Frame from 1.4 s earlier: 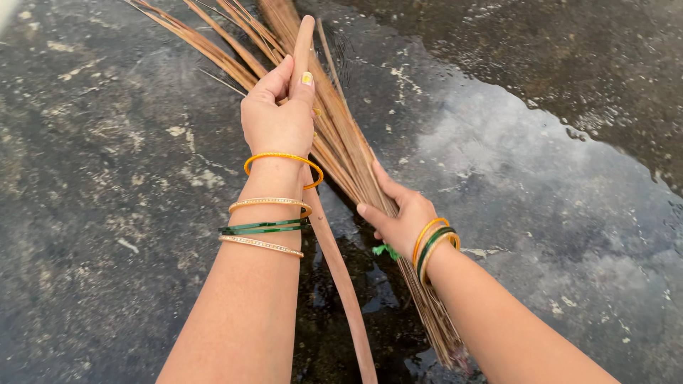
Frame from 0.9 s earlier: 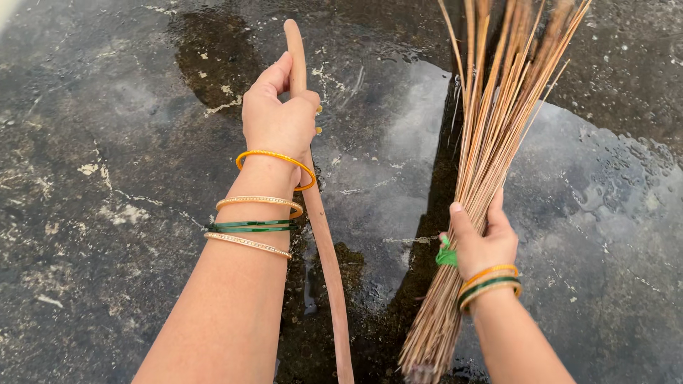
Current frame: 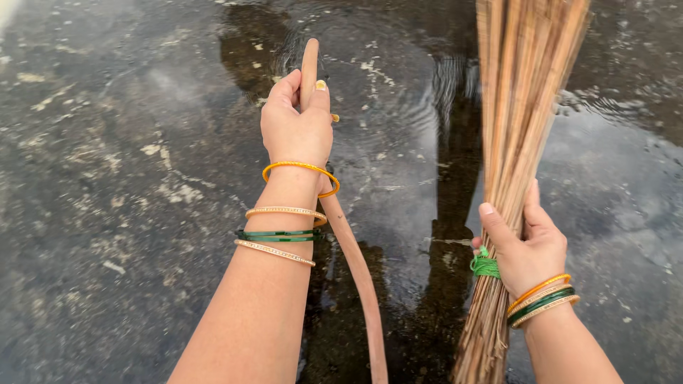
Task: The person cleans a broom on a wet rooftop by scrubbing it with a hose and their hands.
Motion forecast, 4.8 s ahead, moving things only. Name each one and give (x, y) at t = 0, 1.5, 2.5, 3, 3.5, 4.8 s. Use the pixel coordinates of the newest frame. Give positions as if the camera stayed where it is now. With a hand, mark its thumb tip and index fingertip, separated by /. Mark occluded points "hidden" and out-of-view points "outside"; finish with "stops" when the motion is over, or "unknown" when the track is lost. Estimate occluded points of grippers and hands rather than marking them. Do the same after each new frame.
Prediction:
brown stick broom tied with green string: (510, 176) (151, 306) (143, 241) (49, 358) (9, 354) outside
peach-colored rubber hose: (337, 219) outside (154, 375) outside outside outside
left hand: (321, 86)/(303, 75) outside outside outside outside outside
right hand: (487, 210)/(511, 175) (222, 344)/(194, 277) (147, 281)/(144, 208) (133, 374)/(64, 337) outside/(18, 327) outside

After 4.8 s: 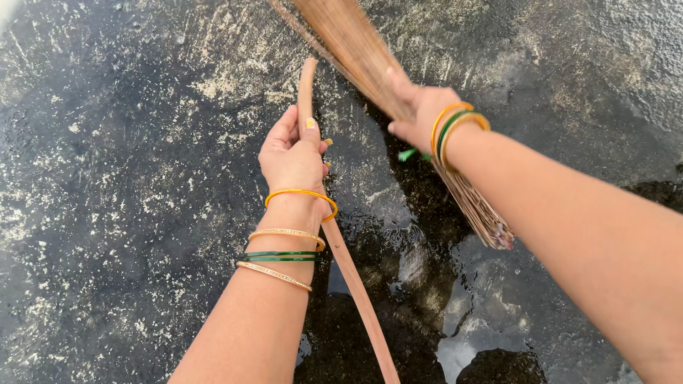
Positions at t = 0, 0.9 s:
brown stick broom tied with green string: (386, 85) (443, 180)
peach-colored rubber hose: (334, 237) (369, 250)
left hand: (314, 123)/(302, 109) (369, 112)/(354, 85)
right hand: (398, 130)/(393, 76) (475, 253)/(473, 192)

